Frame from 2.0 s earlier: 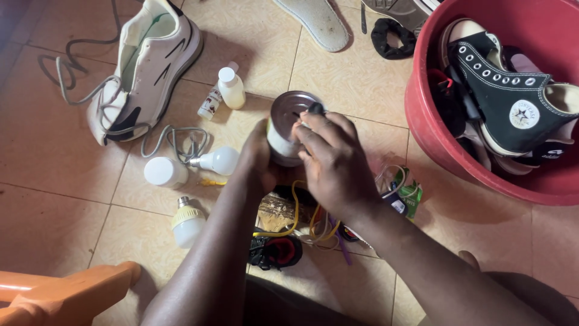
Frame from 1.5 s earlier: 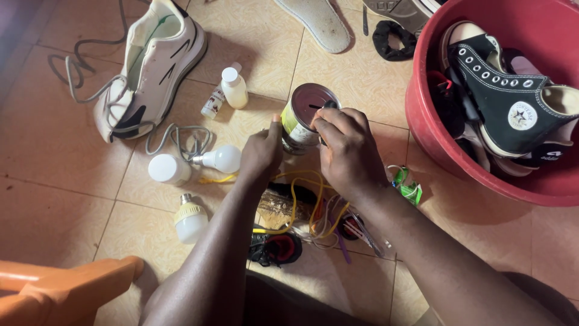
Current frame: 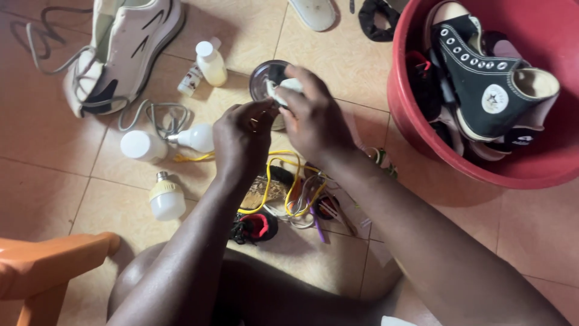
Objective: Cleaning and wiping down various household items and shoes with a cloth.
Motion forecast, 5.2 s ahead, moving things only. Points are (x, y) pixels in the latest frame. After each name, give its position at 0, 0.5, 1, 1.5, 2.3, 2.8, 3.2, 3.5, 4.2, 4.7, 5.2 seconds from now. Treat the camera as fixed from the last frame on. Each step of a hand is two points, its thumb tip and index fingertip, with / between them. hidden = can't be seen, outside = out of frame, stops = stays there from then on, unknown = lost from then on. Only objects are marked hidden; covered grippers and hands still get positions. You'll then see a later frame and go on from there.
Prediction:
metal coin bank tin: (270, 89) (276, 89) (276, 88) (277, 92) (284, 91) (284, 91) (287, 93) (290, 93) (283, 91) (287, 97) (286, 98)
grey and black cloth: (284, 86) (280, 87) (279, 88) (286, 78) (286, 99) (285, 96) (298, 89) (300, 89) (287, 98) (296, 82) (291, 78)
left hand: (271, 114)/(270, 101) (274, 108)/(248, 81) (272, 108)/(252, 81) (270, 107)/(257, 81) (271, 103)/(258, 78) (269, 99)/(261, 82) (269, 99)/(263, 85) (274, 101)/(267, 86) (275, 109)/(260, 75) (279, 110)/(269, 74) (283, 109)/(270, 75)
right hand: (288, 109)/(280, 87) (292, 105)/(281, 93) (287, 101)/(278, 86) (299, 94)/(287, 77) (289, 108)/(271, 93) (291, 107)/(280, 81) (298, 102)/(294, 72) (297, 101)/(297, 72) (292, 119)/(277, 96) (311, 97)/(294, 80) (300, 98)/(291, 79)

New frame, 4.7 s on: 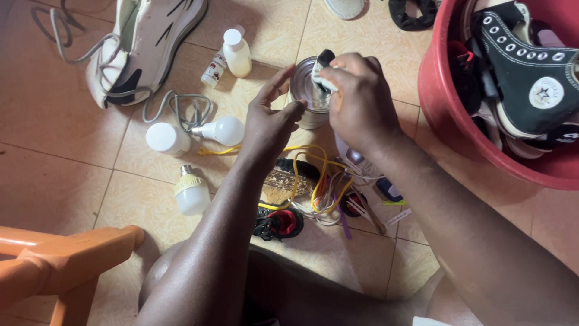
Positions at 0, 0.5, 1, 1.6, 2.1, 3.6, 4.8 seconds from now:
metal coin bank tin: (312, 91) (311, 91) (314, 92) (316, 92) (320, 93) (318, 90) (329, 87)
grey and black cloth: (324, 74) (319, 70) (317, 95) (320, 96) (333, 77) (334, 79) (353, 127)
left hand: (303, 104)/(292, 66) (308, 103)/(294, 67) (310, 104)/(298, 69) (311, 106)/(299, 69) (314, 106)/(300, 70) (326, 125)/(299, 68) (329, 116)/(303, 67)
right hand: (339, 91)/(322, 73) (327, 91)/(318, 71) (331, 99)/(314, 91) (335, 103)/(309, 93) (354, 90)/(332, 66) (339, 91)/(333, 77) (351, 124)/(337, 113)

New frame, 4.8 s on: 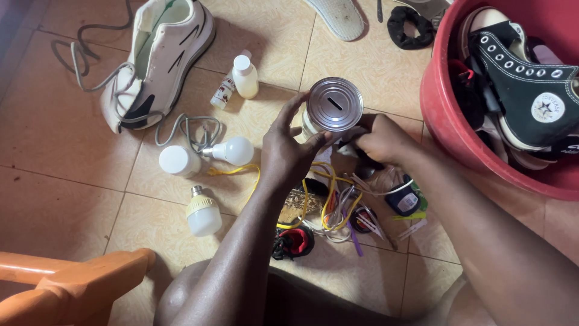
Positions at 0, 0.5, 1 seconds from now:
metal coin bank tin: (331, 110) (328, 112) (316, 102)
grey and black cloth: (355, 145) (356, 149) (356, 127)
left hand: (332, 137)/(307, 92) (311, 114)/(299, 107) (284, 115)/(290, 115)
right hand: (352, 142)/(338, 131) (343, 138)/(335, 124) (347, 117)/(353, 94)

